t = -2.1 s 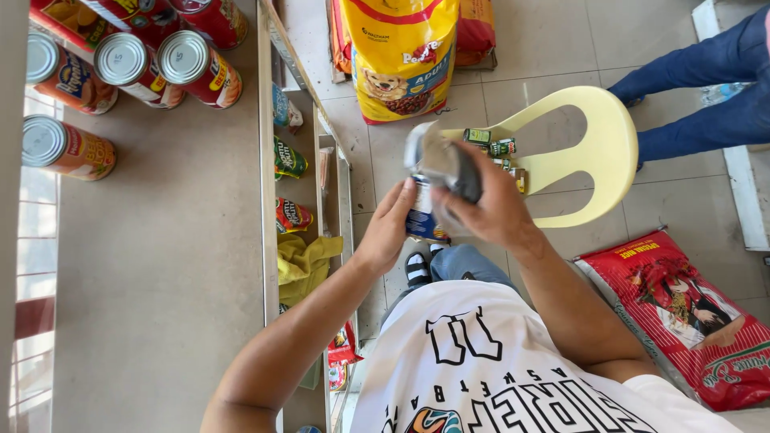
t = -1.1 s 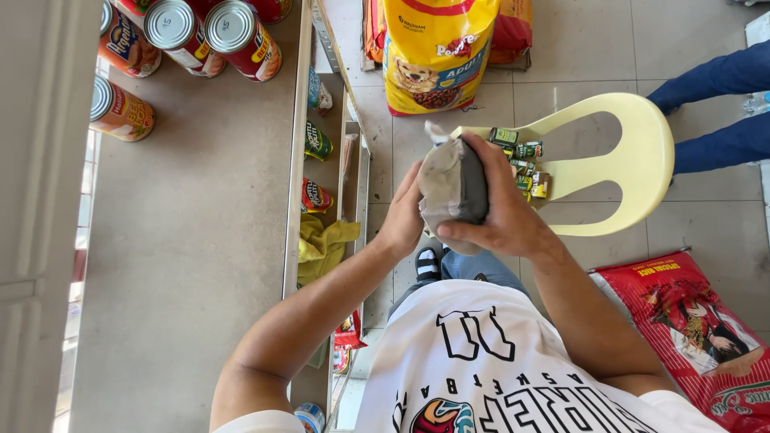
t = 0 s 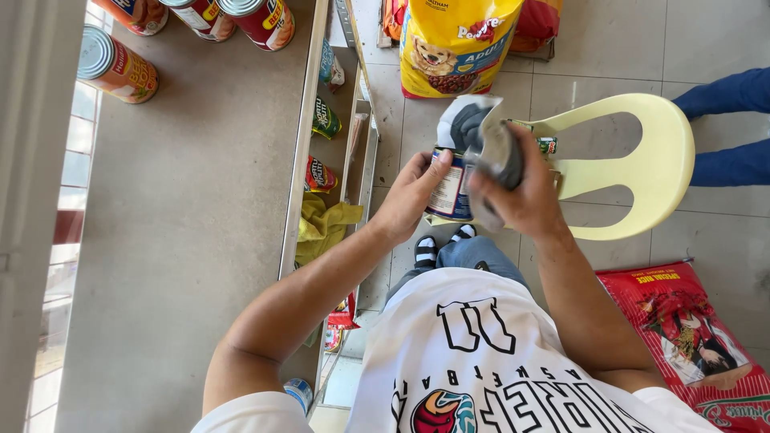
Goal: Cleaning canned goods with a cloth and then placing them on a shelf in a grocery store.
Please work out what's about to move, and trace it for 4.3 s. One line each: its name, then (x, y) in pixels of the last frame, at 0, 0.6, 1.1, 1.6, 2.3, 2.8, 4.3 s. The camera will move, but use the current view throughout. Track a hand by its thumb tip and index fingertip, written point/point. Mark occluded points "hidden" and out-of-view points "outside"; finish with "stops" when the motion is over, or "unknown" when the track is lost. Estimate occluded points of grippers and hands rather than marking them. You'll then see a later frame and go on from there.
blue and white labeled can: (449, 186) (472, 188) (494, 178) hidden hidden hidden (523, 185)
grey and white cloth: (486, 147) (500, 150) (532, 125) (518, 180) (540, 182) (570, 204) (620, 200)
left hand: (443, 153)/(451, 160) (455, 146)/(471, 156) (461, 149)/(488, 160) (461, 159)/(486, 160) (498, 178)/(480, 160) (572, 186)/(519, 168) (553, 195)/(520, 160)
right hand: (466, 185)/(488, 129) (485, 191)/(495, 120) (523, 163)/(524, 102) (523, 225)/(506, 122) (547, 224)/(517, 139) (594, 223)/(557, 193) (623, 228)/(579, 199)

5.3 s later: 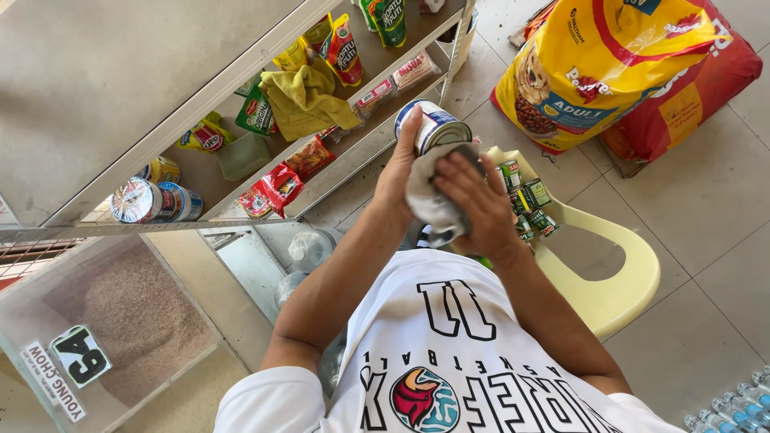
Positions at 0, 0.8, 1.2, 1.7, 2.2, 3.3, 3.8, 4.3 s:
blue and white labeled can: (432, 130) (432, 127) (437, 134) (439, 151) (442, 174) hidden hidden hidden
grey and white cloth: (440, 190) (456, 190) (498, 206) (476, 143) (465, 151) (452, 142) (445, 134) (439, 131)
left hand: (415, 112)/(457, 135) (426, 112)/(440, 131) (432, 124)/(437, 125) (419, 120)/(441, 127) (433, 140)/(455, 158) (417, 131)/(449, 137) (417, 127)/(444, 131) (417, 127)/(438, 131)
right hand: (434, 228)/(433, 174) (444, 210)/(449, 170) (492, 217)/(495, 174) (450, 170)/(459, 117) (435, 193)/(461, 114) unknown

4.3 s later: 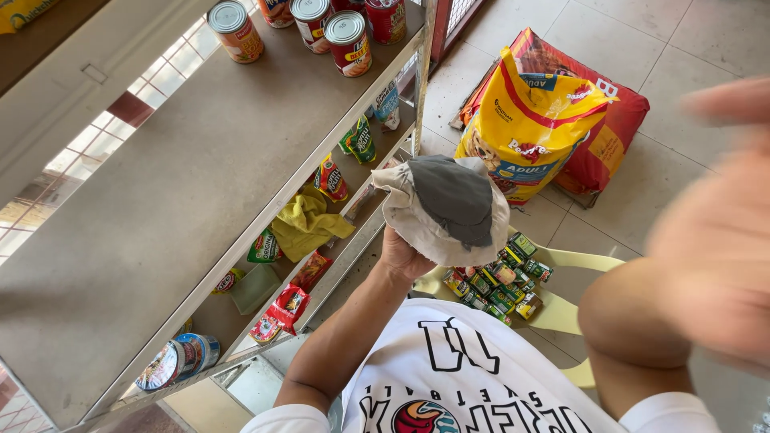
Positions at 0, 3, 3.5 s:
grey and white cloth: (446, 208) (497, 383) outside
red can with yellow label patch: (349, 45) (362, 223) (516, 242)
left hand: (428, 211)/(444, 208) (460, 239)/(464, 217) (527, 230)/(499, 248)
right hand: outside/(760, 169) (499, 384)/(503, 382) outside

